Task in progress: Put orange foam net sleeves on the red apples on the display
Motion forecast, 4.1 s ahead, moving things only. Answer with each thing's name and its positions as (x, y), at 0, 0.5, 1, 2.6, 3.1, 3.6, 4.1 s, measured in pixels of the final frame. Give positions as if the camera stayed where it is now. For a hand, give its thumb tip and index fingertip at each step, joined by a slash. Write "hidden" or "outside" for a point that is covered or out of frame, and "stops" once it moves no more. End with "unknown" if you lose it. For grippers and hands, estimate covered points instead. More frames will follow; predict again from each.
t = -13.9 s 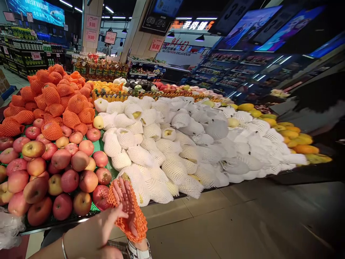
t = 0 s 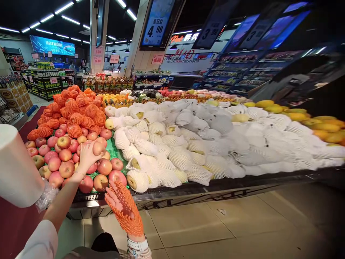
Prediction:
orange foam net sleeve: (125, 210) (113, 195) (103, 193) (82, 193) (97, 188) (116, 142) (114, 146)
red apple: (99, 147) (96, 180) (96, 187) (76, 192) (91, 187) (114, 142) (113, 146)
left hand: (103, 153)/(98, 143) (96, 183)/(95, 172) (93, 183)/(90, 174) (66, 187)/(73, 182) (86, 200)/(78, 178) (87, 179)/(87, 172) (85, 186)/(85, 179)
right hand: (129, 206)/(115, 181) (102, 198)/(102, 182) unknown

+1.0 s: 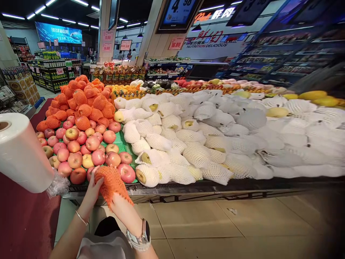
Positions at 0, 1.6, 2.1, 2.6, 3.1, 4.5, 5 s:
orange foam net sleeve: (112, 185) (90, 184) (105, 180) (126, 135) (123, 140) (128, 147) (128, 147)
red apple: (105, 179) (85, 183) (99, 178) (124, 135) (122, 139) (126, 147) (126, 147)
left hand: (102, 175)/(99, 167) (75, 177)/(82, 173) (95, 191)/(86, 169) (95, 171)/(95, 164) (93, 177)/(93, 170) (100, 186)/(97, 176) (99, 186)/(100, 178)

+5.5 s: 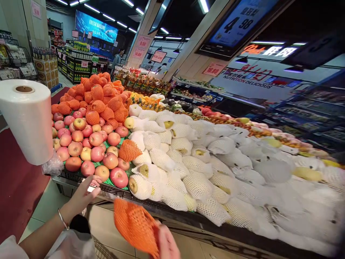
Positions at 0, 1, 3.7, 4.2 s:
orange foam net sleeve: (137, 227) (95, 183) (119, 205) (129, 215)
left hand: (99, 187)/(103, 182) (82, 190)/(83, 178) (112, 224)/(117, 228) (116, 166)/(118, 156)
right hand: (154, 226)/(150, 232) (99, 190)/(111, 172) unknown

